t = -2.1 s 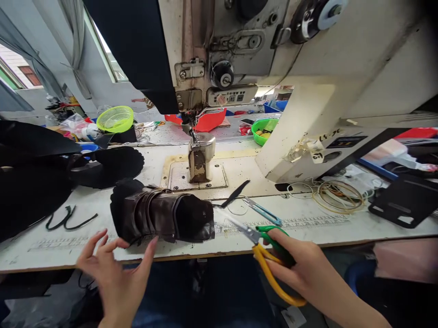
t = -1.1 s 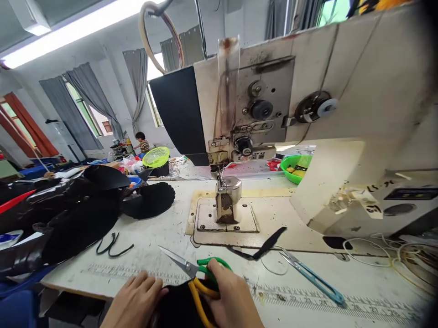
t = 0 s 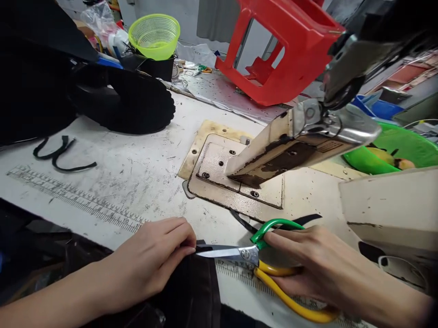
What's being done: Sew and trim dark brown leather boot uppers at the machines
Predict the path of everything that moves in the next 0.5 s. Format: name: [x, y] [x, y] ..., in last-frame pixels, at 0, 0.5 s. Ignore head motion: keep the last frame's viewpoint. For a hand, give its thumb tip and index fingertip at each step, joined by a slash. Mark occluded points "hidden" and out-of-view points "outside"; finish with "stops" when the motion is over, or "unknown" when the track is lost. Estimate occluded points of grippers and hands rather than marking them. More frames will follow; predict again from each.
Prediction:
dark brown leather boot upper: [168, 296] [159, 308]
right hand: [269, 262]/[284, 267] [259, 265]/[281, 268]

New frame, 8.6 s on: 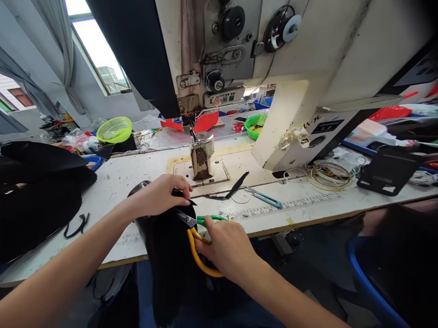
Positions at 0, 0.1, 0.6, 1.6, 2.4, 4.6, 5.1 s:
scissors with green and yellow handles: [193, 223] [191, 224] [165, 211] [191, 219] [205, 242] [213, 194] [231, 164]
dark brown leather boot upper: [164, 235] [161, 233] [136, 210] [149, 215] [160, 224] [162, 215] [159, 206]
left hand: [192, 201]/[189, 204] [192, 199]/[188, 202] [153, 224]/[162, 227] [161, 225]/[159, 212] [158, 243]/[161, 229] [133, 195]/[120, 193] [183, 232]/[197, 224]
right hand: [201, 237]/[210, 236] [197, 236]/[205, 233] [164, 219]/[169, 218] [199, 227]/[209, 227] [206, 249]/[222, 262] [196, 206]/[201, 202] [204, 181]/[218, 178]

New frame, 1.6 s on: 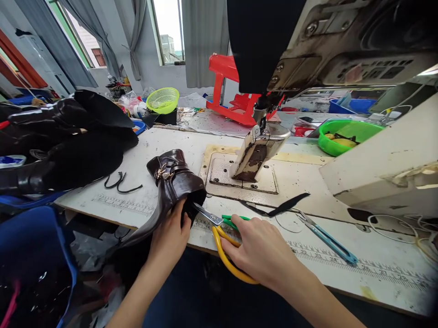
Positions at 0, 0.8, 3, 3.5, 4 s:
scissors with green and yellow handles: [218, 221] [232, 259] [266, 212] [332, 188] [333, 226]
dark brown leather boot upper: [171, 191] [178, 203] [183, 198] [183, 189] [174, 209]
left hand: [184, 213]/[184, 198] [177, 231]/[184, 217] [170, 177]/[156, 168] [211, 238]/[231, 237] [232, 254]/[236, 236]
right hand: [226, 235]/[236, 240] [234, 271]/[248, 294] [243, 220]/[244, 213] [274, 197]/[297, 201] [324, 257]/[328, 244]

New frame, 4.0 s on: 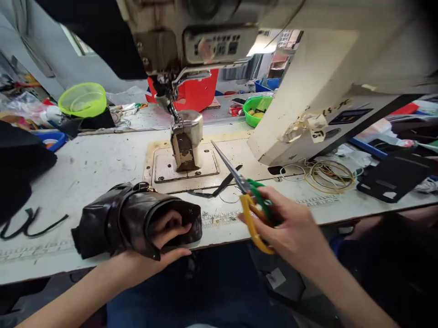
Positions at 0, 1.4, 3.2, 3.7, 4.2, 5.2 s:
scissors with green and yellow handles: [246, 190] [225, 232] hidden [193, 176] [157, 201] [210, 212]
dark brown leather boot upper: [136, 221] hidden [174, 184] [164, 190] [117, 255] [172, 303]
right hand: [243, 218]/[245, 206] [236, 235]/[248, 233] unknown

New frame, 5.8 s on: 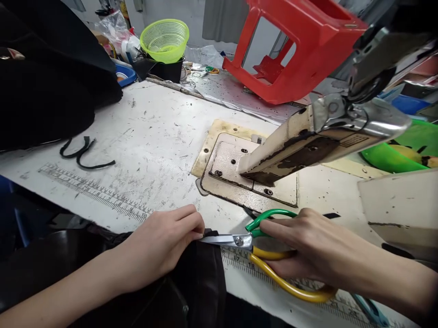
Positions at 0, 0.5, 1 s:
scissors with green and yellow handles: [247, 241] [235, 243] [235, 234]
dark brown leather boot upper: [168, 287] [162, 280] [173, 275]
thin black trimmed lining strip: [209, 232] [204, 225] [197, 213]
left hand: [196, 227]/[198, 239] [203, 222]/[197, 229] [198, 211]/[191, 214]
right hand: [266, 251]/[285, 254] [245, 255]/[263, 253] [251, 242]/[258, 242]

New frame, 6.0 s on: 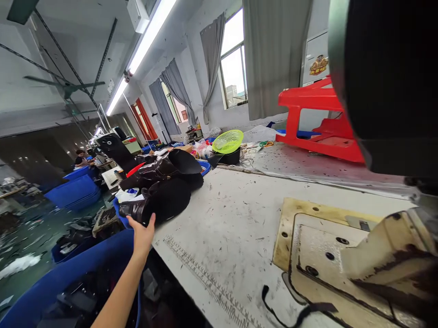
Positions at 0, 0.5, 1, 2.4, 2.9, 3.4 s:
dark brown leather boot upper: [152, 204] [242, 308] [262, 310] [251, 327] outside [236, 326]
left hand: [152, 211]/[131, 210] [213, 253]/[219, 226] [295, 250]/[272, 225] [293, 325]/outside [292, 322]/outside [281, 302]/[283, 321]

